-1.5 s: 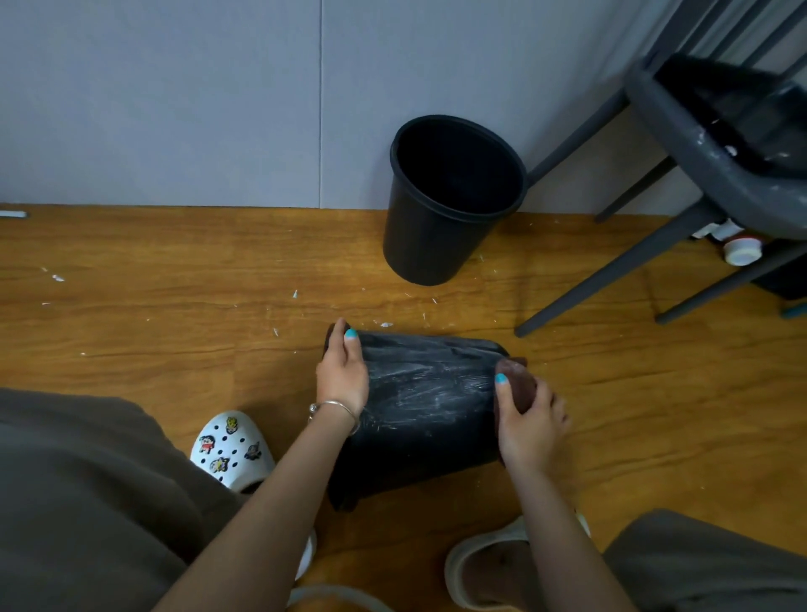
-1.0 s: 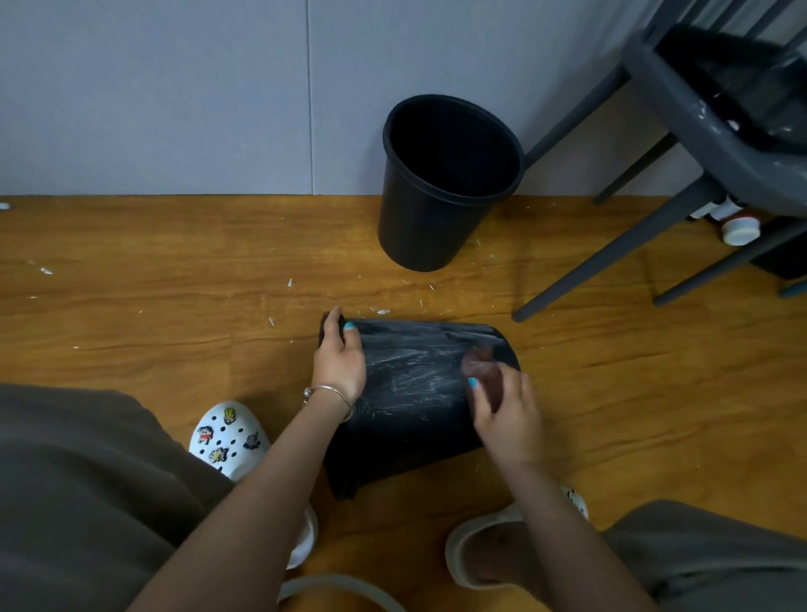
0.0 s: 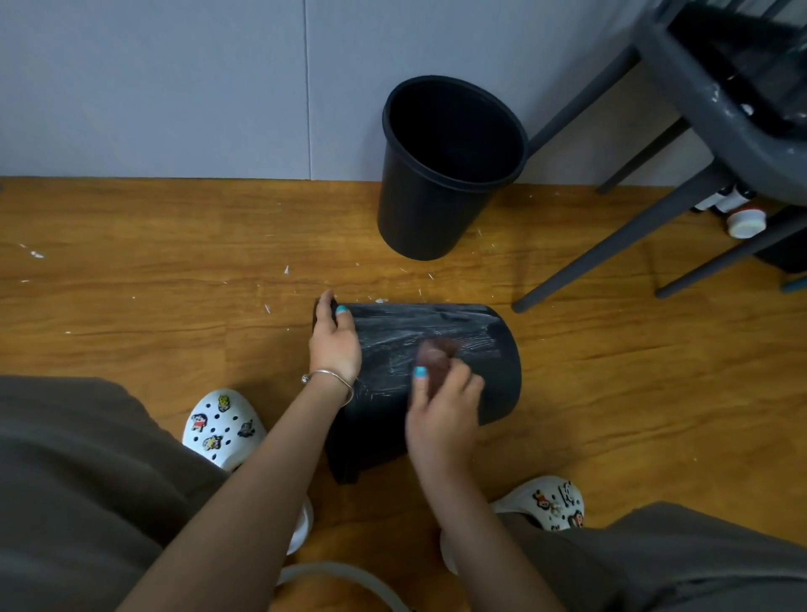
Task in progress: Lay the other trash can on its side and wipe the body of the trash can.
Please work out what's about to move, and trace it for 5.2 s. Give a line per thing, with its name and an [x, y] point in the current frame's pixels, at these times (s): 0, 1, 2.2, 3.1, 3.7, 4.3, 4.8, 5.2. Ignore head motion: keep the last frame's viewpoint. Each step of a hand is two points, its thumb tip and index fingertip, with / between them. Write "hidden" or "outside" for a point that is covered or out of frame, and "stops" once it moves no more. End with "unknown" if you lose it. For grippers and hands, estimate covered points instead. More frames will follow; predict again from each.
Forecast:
black trash can with white smears: [410, 382] [405, 372] [413, 365] [411, 363] [413, 363] [419, 369] [422, 378] [424, 385]
brown cloth: [436, 361] [356, 314] [393, 365] [379, 342] [386, 359] [400, 361] [455, 358] [469, 363]
left hand: [341, 311]/[328, 289] [344, 329]/[325, 301] [385, 393]/[347, 312] [377, 395]/[344, 316] [381, 397]/[345, 321] [392, 402]/[369, 322] [365, 322]/[363, 289] [364, 326]/[372, 298]
right hand: [418, 375]/[444, 365] [355, 314]/[369, 292] [388, 385]/[377, 354] [379, 362]/[363, 337] [383, 376]/[369, 350] [392, 363]/[382, 340] [459, 329]/[447, 300] [477, 338]/[522, 315]

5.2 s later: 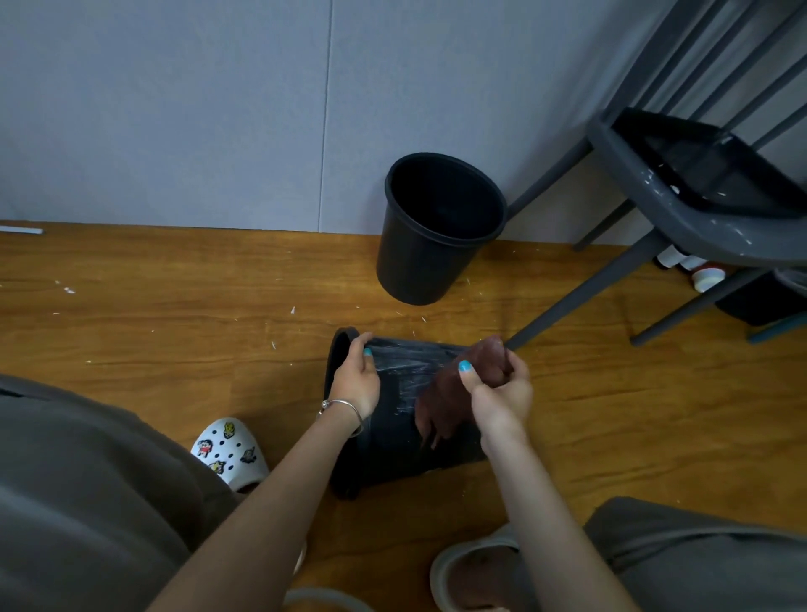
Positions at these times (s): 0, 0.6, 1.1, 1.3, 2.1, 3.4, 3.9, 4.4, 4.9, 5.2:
brown cloth: [456, 391] [454, 406] [442, 398] [420, 409] [434, 400] [415, 426] [437, 409] [421, 405] [459, 410] [420, 415]
left hand: [365, 357]/[372, 334] [367, 361]/[375, 337] [365, 348]/[373, 332] [363, 353]/[373, 338] [362, 358]/[373, 341] [358, 360]/[369, 342] [364, 364]/[370, 336] [356, 358]/[350, 333] stops
right hand: [463, 368]/[502, 350] [447, 412]/[469, 378] [426, 384]/[445, 375] [404, 402]/[416, 385] [419, 388]/[428, 379] [398, 432]/[409, 412] [416, 406]/[427, 377] [403, 417]/[426, 372] [440, 408]/[456, 390] [405, 424]/[418, 395]

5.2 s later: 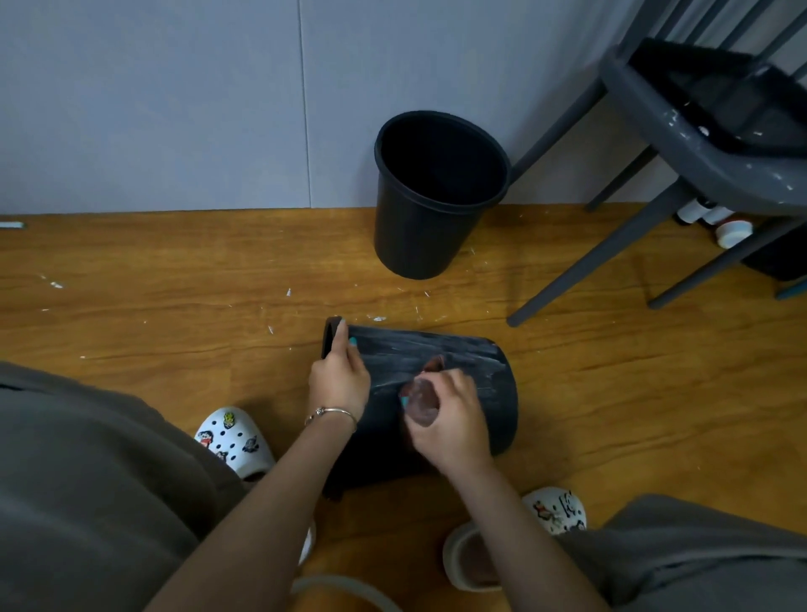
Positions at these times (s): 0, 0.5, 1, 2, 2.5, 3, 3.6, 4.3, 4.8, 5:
black trash can with white smears: [415, 404] [413, 401] [413, 401] [414, 403] [415, 402] [410, 392] [409, 398] [405, 390] stops
brown cloth: [422, 399] [494, 394] [512, 389] [457, 395] [486, 396] [476, 395] [472, 405] [502, 392] [502, 381] [449, 405]
left hand: [350, 342]/[340, 314] [351, 337]/[343, 312] [353, 335]/[343, 310] [351, 341]/[342, 315] [353, 340]/[344, 314] [350, 346]/[341, 312] [358, 320]/[339, 300] [340, 319]/[336, 300] stops
right hand: [406, 408]/[419, 377] [474, 393]/[489, 376] [501, 390]/[519, 380] [445, 396]/[459, 372] [469, 396]/[474, 377] [457, 391]/[486, 356] [457, 403]/[477, 384] [490, 388]/[503, 375] [492, 382]/[509, 367] [439, 405]/[450, 385]

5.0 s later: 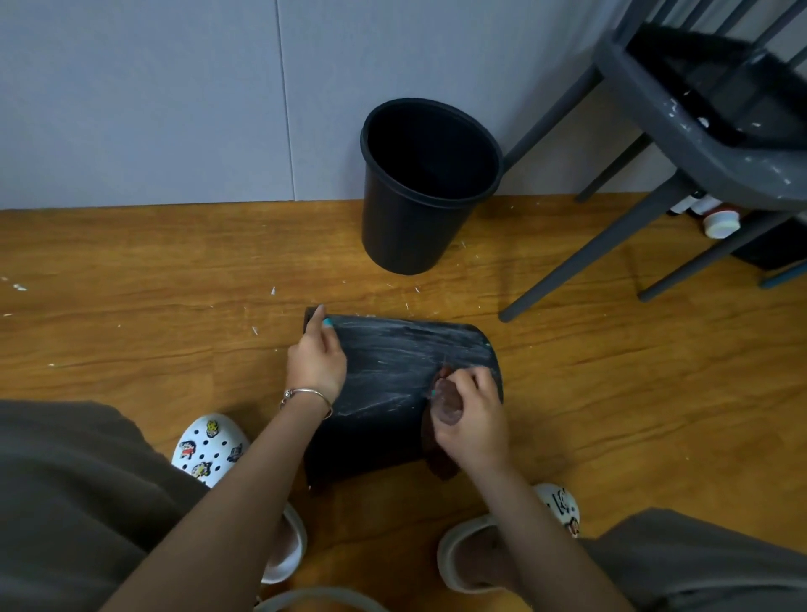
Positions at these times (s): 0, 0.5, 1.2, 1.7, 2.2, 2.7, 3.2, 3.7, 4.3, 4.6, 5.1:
black trash can with white smears: [398, 394] [396, 390] [396, 385] [392, 383] [382, 375] [375, 369] [373, 369] [379, 372] [384, 378] stops
brown cloth: [443, 409] [448, 397] [369, 401] [375, 388] [351, 388] [349, 341] [359, 402] [351, 368] [366, 382] [412, 371] [374, 377]
left hand: [326, 323]/[321, 301] [323, 320]/[318, 299] [319, 317]/[316, 297] [319, 315]/[316, 288] [314, 316]/[316, 284] [317, 319]/[317, 288] [314, 310]/[307, 281] [320, 319]/[307, 286] [324, 330]/[316, 287] [327, 333]/[317, 284] [328, 337]/[319, 288]
right hand: [432, 409]/[443, 389] [438, 406]/[449, 383] [358, 405]/[377, 381] [354, 404]/[367, 369] [341, 400]/[330, 365] [332, 329]/[337, 305] [341, 415]/[346, 369] [332, 374]/[331, 341] [353, 387]/[354, 353] [401, 369]/[407, 342] [364, 372]/[371, 346]

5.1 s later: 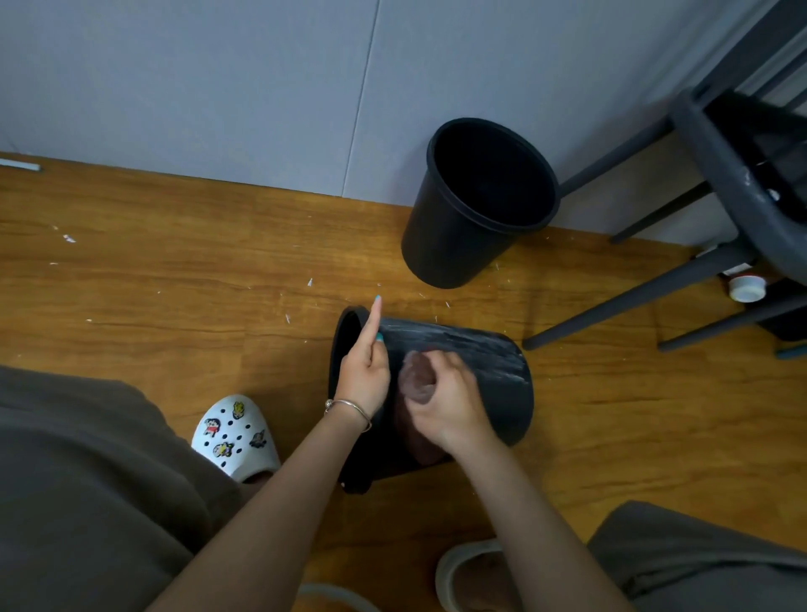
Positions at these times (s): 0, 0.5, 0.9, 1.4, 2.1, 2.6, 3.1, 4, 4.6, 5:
black trash can with white smears: [427, 396] [432, 403] [434, 407] [431, 406] [419, 411] [406, 419] [404, 408] [405, 400] stops
brown cloth: [415, 389] [416, 400] [402, 410] [496, 428] [464, 422] [513, 435] [474, 424] [484, 417] [427, 398] [448, 400]
left hand: [375, 342]/[376, 293] [377, 347]/[375, 300] [381, 350]/[386, 305] [376, 341]/[376, 296] [368, 315]/[355, 298] [334, 331]/[339, 318] [335, 322]/[331, 301] [334, 325]/[327, 303] [333, 319]/[328, 298] [335, 317]/[330, 297]
right hand: [407, 382]/[415, 357] [403, 395]/[408, 372] [390, 414]/[399, 382] [480, 420]/[500, 400] [444, 426]/[470, 397] [503, 442]/[522, 411] [458, 428]/[472, 400] [471, 406]/[486, 397] [421, 390]/[433, 379] [433, 392]/[446, 378]

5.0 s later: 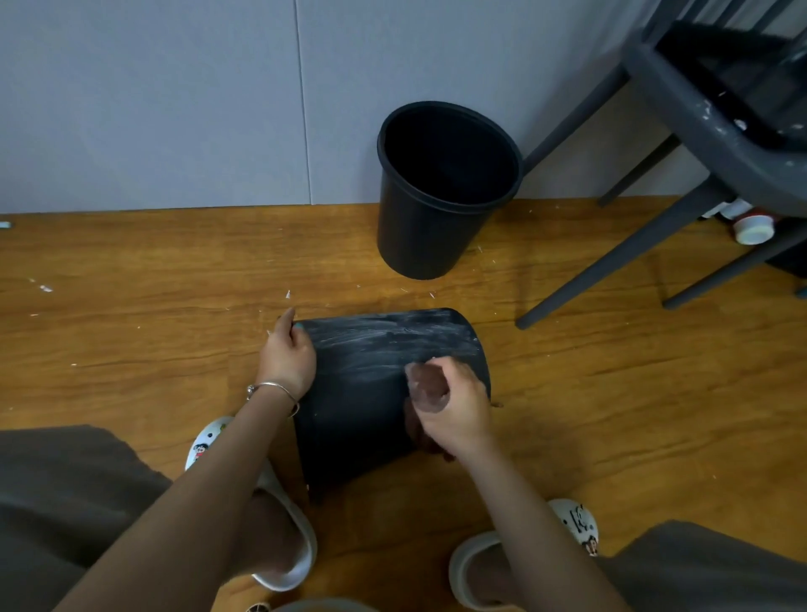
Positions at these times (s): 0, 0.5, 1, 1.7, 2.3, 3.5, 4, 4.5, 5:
black trash can with white smears: [385, 394] [390, 391] [387, 410] [389, 412] stops
brown cloth: [426, 394] [411, 385] [447, 383] [466, 375] [441, 383] [403, 392] [365, 417] [415, 414] [357, 423]
left hand: [298, 326]/[293, 307] [302, 327]/[293, 305] [314, 344]/[303, 317] [308, 345]/[288, 319] [310, 341]/[285, 318] [309, 355]/[292, 334] [308, 357]/[290, 333] [314, 351]/[295, 328] [311, 359]/[298, 332]
right hand: [409, 387]/[422, 371] [391, 379]/[407, 352] [427, 369]/[444, 340] [451, 380]/[473, 348] [424, 375]/[441, 352] [387, 383]/[403, 372] [340, 416]/[348, 399] [392, 410]/[401, 392] [337, 423]/[341, 392]

